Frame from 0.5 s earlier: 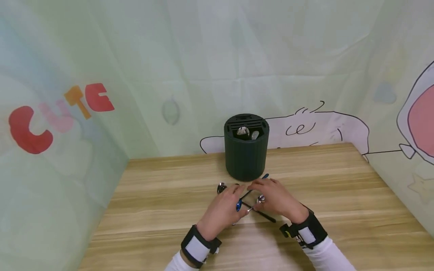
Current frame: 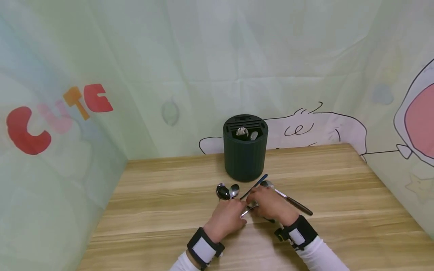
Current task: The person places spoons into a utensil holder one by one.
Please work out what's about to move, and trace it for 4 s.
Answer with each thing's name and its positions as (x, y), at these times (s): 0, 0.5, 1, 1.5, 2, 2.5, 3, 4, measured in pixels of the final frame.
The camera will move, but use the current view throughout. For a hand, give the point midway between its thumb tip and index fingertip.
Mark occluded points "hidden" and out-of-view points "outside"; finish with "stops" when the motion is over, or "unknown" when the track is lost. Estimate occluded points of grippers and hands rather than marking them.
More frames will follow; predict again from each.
ornate silver oval spoon: (248, 211) (247, 212) (246, 212) (247, 209) (247, 194) (246, 183) (251, 186) (249, 187)
left hand: (236, 214) (233, 216) (233, 215) (234, 211) (234, 200) (237, 189) (240, 192) (242, 193)
right hand: (242, 206) (246, 207) (244, 208) (243, 206) (244, 178) (253, 168) (241, 181) (241, 183)

